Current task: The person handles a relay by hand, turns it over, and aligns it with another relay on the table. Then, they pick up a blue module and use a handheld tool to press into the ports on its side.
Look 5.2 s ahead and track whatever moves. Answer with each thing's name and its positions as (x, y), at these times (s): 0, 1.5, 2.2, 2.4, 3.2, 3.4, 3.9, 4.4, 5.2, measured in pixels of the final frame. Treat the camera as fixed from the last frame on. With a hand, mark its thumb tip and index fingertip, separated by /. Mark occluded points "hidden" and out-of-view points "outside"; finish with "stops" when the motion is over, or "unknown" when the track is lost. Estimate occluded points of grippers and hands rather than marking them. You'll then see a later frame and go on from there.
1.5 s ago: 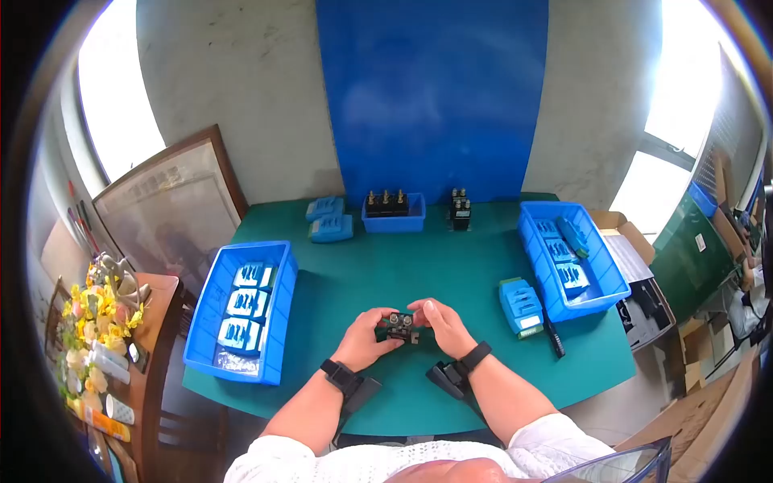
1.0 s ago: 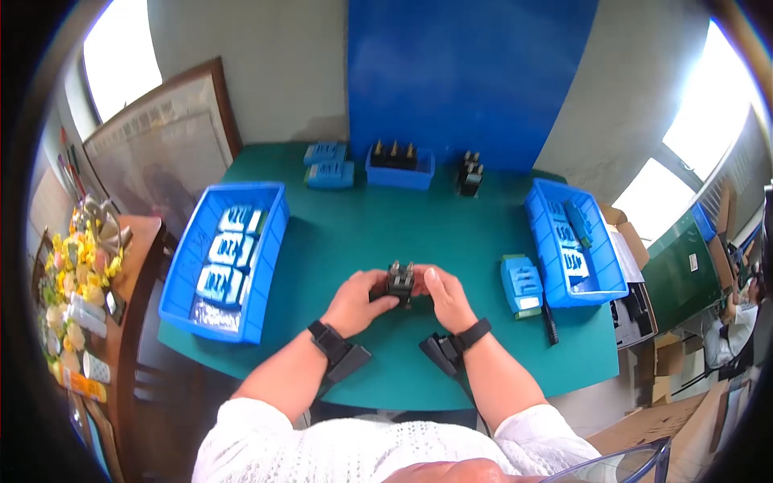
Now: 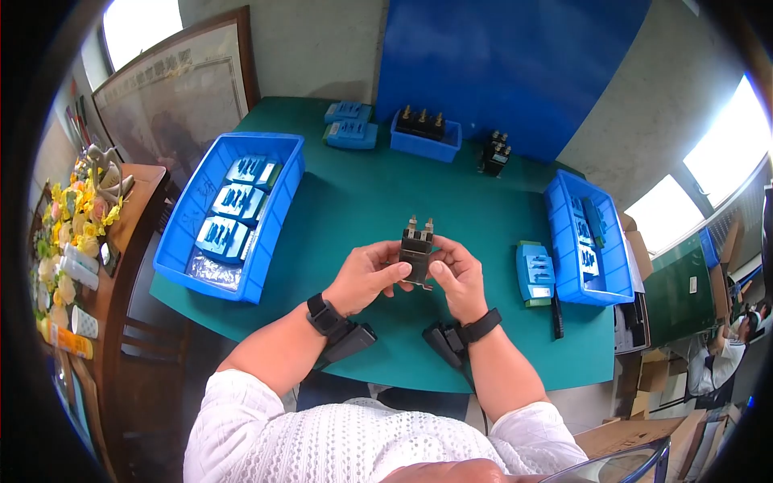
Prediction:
black relay with two metal studs: (415, 254) (430, 256) (424, 251) (423, 250) (425, 254) (431, 260) (429, 265) (423, 272) (396, 263)
left hand: (410, 265)/(413, 250) (411, 266)/(418, 262) (400, 255)/(415, 258) (398, 253)/(417, 260) (406, 266)/(411, 253) (411, 273)/(416, 255) (374, 232)/(389, 233) (409, 278)/(410, 247) (399, 279)/(400, 253)
right hand: (431, 263)/(429, 238) (459, 245)/(433, 253) (444, 257)/(429, 237) (442, 258)/(429, 237) (439, 259)/(429, 242) (432, 262)/(432, 244) (419, 275)/(430, 247) (412, 287)/(418, 258) (462, 247)/(461, 241)

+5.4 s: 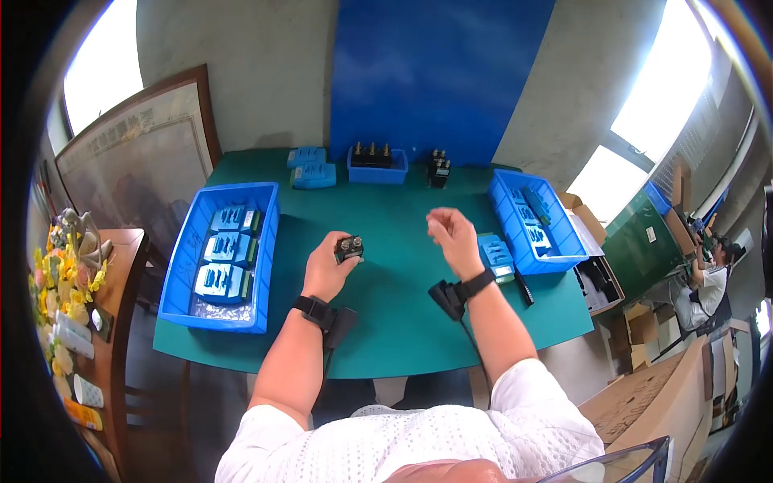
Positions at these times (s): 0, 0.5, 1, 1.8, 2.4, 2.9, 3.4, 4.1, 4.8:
black relay with two metal studs: (349, 250) (348, 250) (348, 251) (354, 247) (387, 267) (390, 270) (391, 273) stops
black relay with two metal studs: (440, 175) (441, 172) (438, 175) (415, 236) (420, 266) (418, 268) (417, 268) (418, 276) (416, 277)
left hand: (356, 259)/(348, 240) (357, 261)/(346, 239) (356, 261)/(345, 241) (363, 254)/(354, 236) (382, 259)/(393, 265) (381, 261)/(394, 268) (390, 272)/(396, 261) (396, 285)/(398, 261) (399, 286)/(395, 262)
right hand: (431, 223)/(433, 215) (435, 177)/(451, 158) (431, 181)/(448, 166) (419, 218)/(411, 228) (423, 245)/(415, 260) (421, 248)/(411, 264) (432, 242)/(409, 261) (429, 247)/(406, 259) (406, 277)/(403, 258)

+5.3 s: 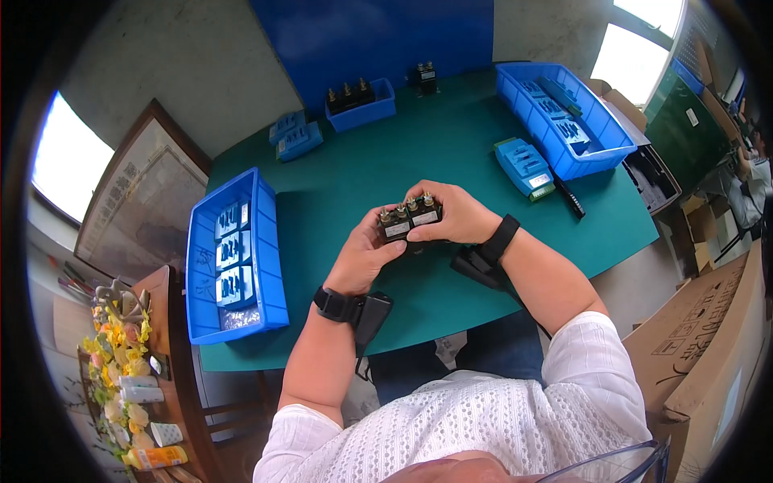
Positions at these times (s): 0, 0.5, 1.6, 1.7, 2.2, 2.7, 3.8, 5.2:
black relay with two metal studs: (394, 226) (388, 230) (384, 234) (384, 235) (367, 201) (313, 165) stops
black relay with two metal studs: (424, 215) (423, 218) (410, 225) (411, 225) (395, 194) (338, 162) (346, 153) (346, 153)
black relay with two metal studs: (426, 78) (426, 78) (426, 78) (426, 78) (426, 78) (426, 78) (426, 78) (405, 73)
left hand: (407, 244)/(400, 207) (403, 243)/(395, 213) (341, 210)/(334, 185) (340, 209)/(331, 185) (309, 206)/(300, 192) (318, 204)/(311, 194) (338, 204)/(333, 194) (340, 205)/(336, 193)
right hand: (414, 237)/(412, 205) (415, 239)/(411, 209) (395, 248)/(388, 215) (397, 247)/(388, 216) (376, 210)/(375, 180) (317, 173)/(318, 148) (344, 152)/(345, 132) (399, 80)/(411, 73)

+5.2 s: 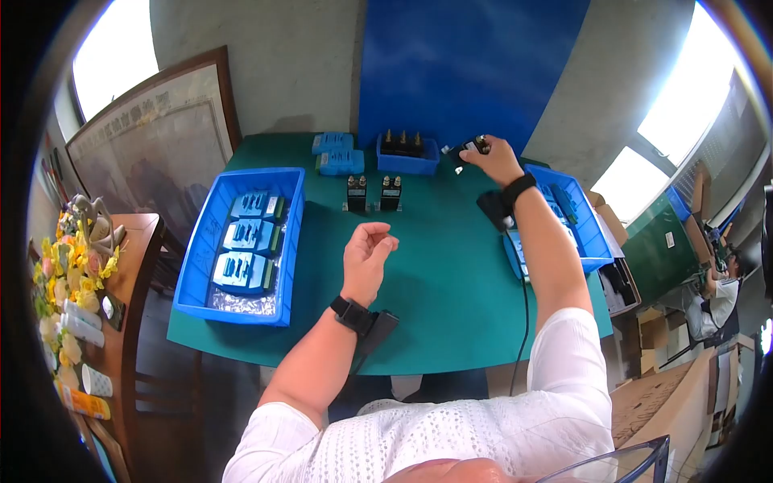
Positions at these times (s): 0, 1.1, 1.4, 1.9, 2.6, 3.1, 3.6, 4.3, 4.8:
black relay with two metal studs: (469, 151) (450, 253) (449, 253) (442, 257) (437, 257) (434, 257) (433, 257) (434, 258) (427, 264)
left hand: (389, 239)/(388, 228) (422, 270)/(421, 267) (424, 270)/(422, 268) (423, 267)/(419, 267) (424, 273)/(411, 268) (419, 273)/(409, 266) (417, 274)/(406, 266) (415, 276)/(411, 257) (419, 275)/(414, 246)
right hand: (463, 155)/(472, 152) (473, 227)/(448, 248) (471, 227)/(447, 250) (459, 233)/(443, 259) (454, 237)/(440, 260) (453, 238)/(439, 256) (449, 241)/(437, 252) (438, 252)/(437, 242) (427, 276)/(427, 247)

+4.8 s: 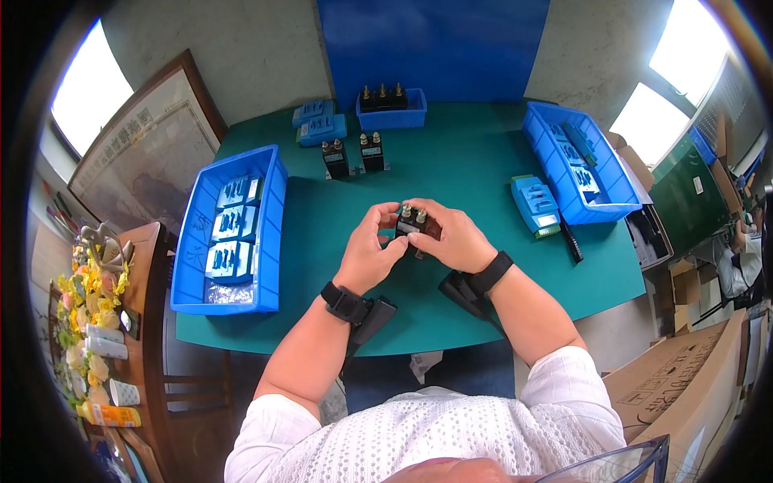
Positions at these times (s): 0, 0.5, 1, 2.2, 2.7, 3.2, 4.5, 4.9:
black relay with two metal studs: (412, 226) (408, 230) (406, 232) (411, 151) (407, 150) (405, 150) (401, 162) (401, 162)
left hand: (405, 240)/(397, 207) (410, 242)/(402, 213) (414, 242)/(400, 220) (332, 195)/(338, 191) (331, 196)/(337, 192) unknown
right hand: (414, 239)/(412, 206) (410, 246)/(414, 218) (413, 247)/(419, 226) (413, 155)/(422, 140) (410, 156)/(415, 139) (407, 155)/(410, 141) (380, 160)/(381, 133) (382, 160)/(384, 135)

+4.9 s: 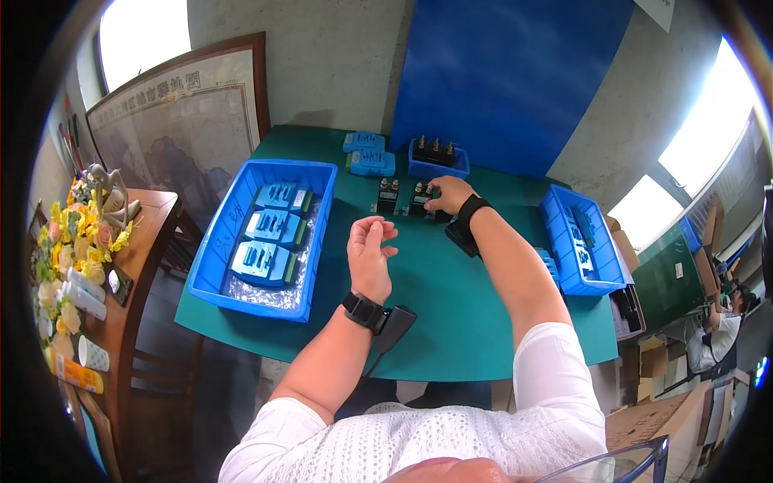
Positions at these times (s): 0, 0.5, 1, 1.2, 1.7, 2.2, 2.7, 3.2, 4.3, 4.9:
right hand: (427, 208)/(431, 186) (426, 209)/(430, 188) (423, 209)/(429, 188) (422, 208)/(428, 188) (423, 209)/(427, 187) (429, 208)/(430, 183) (440, 209)/(438, 192) (439, 211)/(436, 194) (453, 164)/(451, 147) (417, 207)/(421, 184)

